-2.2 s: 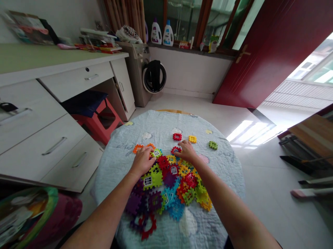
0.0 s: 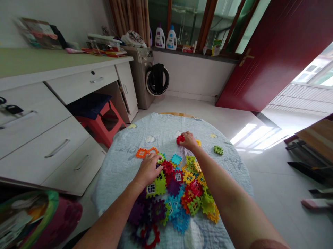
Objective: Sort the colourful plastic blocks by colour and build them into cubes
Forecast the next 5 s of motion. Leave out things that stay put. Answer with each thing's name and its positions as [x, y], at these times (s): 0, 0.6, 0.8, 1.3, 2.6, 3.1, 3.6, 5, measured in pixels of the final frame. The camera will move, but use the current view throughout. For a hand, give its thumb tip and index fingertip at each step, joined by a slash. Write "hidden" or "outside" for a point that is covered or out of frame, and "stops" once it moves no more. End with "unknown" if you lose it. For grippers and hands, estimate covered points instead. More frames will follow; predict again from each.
lime green square block: hidden hidden hidden hidden hidden [168, 168] [166, 141] [161, 140]
left hand: [162, 166]/[162, 161] [160, 170]/[164, 164] [161, 172]/[163, 167] [160, 174]/[160, 170] [156, 173]/[155, 173] [153, 171]/[155, 171] [148, 168]/[149, 167] [143, 163]/[144, 161]
right hand: [181, 143]/[181, 138] [197, 153]/[195, 146] [205, 167]/[202, 160] [200, 189]/[194, 179] [165, 178]/[164, 168] [175, 168]/[173, 162] [170, 140]/[167, 138] [165, 143]/[163, 136]

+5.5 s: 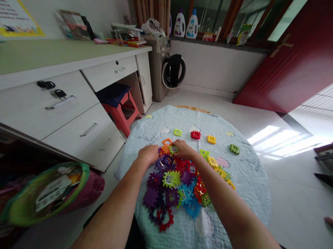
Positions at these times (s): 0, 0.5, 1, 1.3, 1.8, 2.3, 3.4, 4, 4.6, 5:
lime green block with white window: [172, 149] [178, 148] [176, 130] stops
dark purple frame block: hidden hidden hidden hidden hidden [167, 145] [167, 130] [166, 132] stops
left hand: [157, 153]/[157, 153] [149, 151]/[152, 147] [153, 152]/[156, 145] [157, 156]/[159, 155] [165, 168]/[174, 157] [169, 148]/[169, 151] [164, 130]/[165, 125] [162, 136]/[167, 129] [160, 166]/[164, 161] [158, 158]/[162, 156]
right hand: [174, 155]/[170, 147] [177, 153]/[177, 146] [175, 134]/[178, 129] [175, 137]/[179, 127] [198, 171]/[195, 161] [199, 176]/[194, 169] [203, 175]/[199, 166] [199, 173]/[203, 160] stops

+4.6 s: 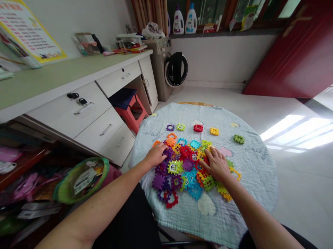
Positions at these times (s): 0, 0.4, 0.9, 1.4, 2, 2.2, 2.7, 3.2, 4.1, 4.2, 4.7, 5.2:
dark purple frame block: hidden [163, 147] [151, 143] [158, 146] [161, 145] [163, 142] [172, 125] [172, 125] stops
left hand: [165, 156]/[168, 152] [163, 150]/[166, 147] [153, 145]/[153, 143] [159, 152]/[158, 143] [160, 150]/[161, 140] [163, 147]/[162, 136] [168, 130]/[174, 123] [167, 129]/[173, 123] [180, 131]/[182, 127] [180, 131]/[182, 126] [183, 133]/[184, 127] [166, 146]/[171, 143]
right hand: [200, 161]/[204, 151] [199, 160]/[204, 151] [199, 160]/[203, 151] [211, 165]/[215, 151] [212, 161]/[205, 152] [206, 165]/[199, 158] [212, 161]/[207, 155] [211, 161]/[207, 155] [210, 162]/[207, 155] [210, 162]/[207, 156] [210, 162]/[206, 156] [208, 163]/[203, 157]

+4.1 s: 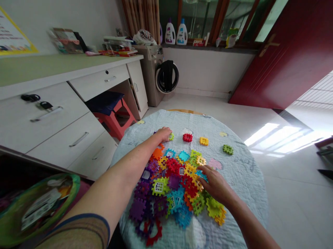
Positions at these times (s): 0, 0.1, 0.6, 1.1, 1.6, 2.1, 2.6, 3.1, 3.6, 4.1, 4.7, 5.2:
purple lattice block: hidden hidden hidden hidden [157, 162] [152, 156] [136, 158] [134, 154] [146, 133] stops
left hand: [169, 141]/[171, 135] [169, 141]/[171, 135] [172, 143]/[173, 136] [152, 159]/[158, 155] [157, 168]/[159, 162] [150, 152]/[153, 152] [134, 152]/[139, 151] [133, 161]/[136, 151] [143, 138]/[147, 130] [142, 137]/[147, 131] [137, 135]/[134, 126] [141, 163]/[144, 156]

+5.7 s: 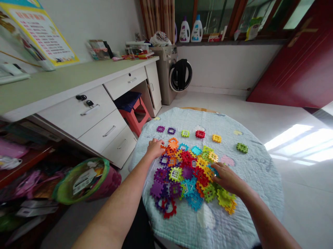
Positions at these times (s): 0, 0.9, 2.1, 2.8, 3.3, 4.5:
orange square frame block: [162, 145] [168, 152] [168, 152] hidden hidden hidden
left hand: [164, 150]/[164, 145] [157, 134]/[163, 126] [169, 134]/[175, 128] [175, 143]/[181, 133] [170, 160]/[171, 152] [170, 149]/[170, 143]
right hand: [214, 177]/[209, 167] [214, 176]/[209, 167] [214, 177]/[209, 168] [219, 175]/[215, 164] [228, 184]/[225, 169] [244, 151]/[241, 143]

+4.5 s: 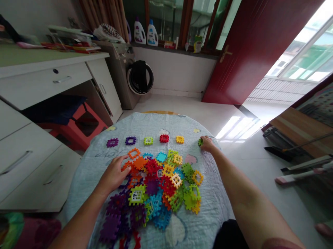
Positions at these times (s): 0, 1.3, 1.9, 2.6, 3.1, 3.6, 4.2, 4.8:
red square block: [164, 138] [164, 138] [163, 138] [172, 139] stops
lime green block with white window: [148, 140] [148, 140] [148, 140] [148, 140] [153, 140] stops
yellow square block: [180, 140] [187, 140] stops
left hand: [129, 166]/[129, 157] [130, 166]/[129, 158] [129, 166]/[129, 157] [128, 166]/[129, 156] [127, 166]/[128, 155] [124, 167]/[126, 157] [108, 161]/[112, 151] unknown
right hand: [202, 147]/[200, 140] [188, 144]/[186, 134] [163, 143]/[161, 132] [152, 145]/[150, 133] [152, 146]/[151, 133] [134, 144]/[131, 135] [150, 150]/[149, 139] [167, 195]/[164, 185]

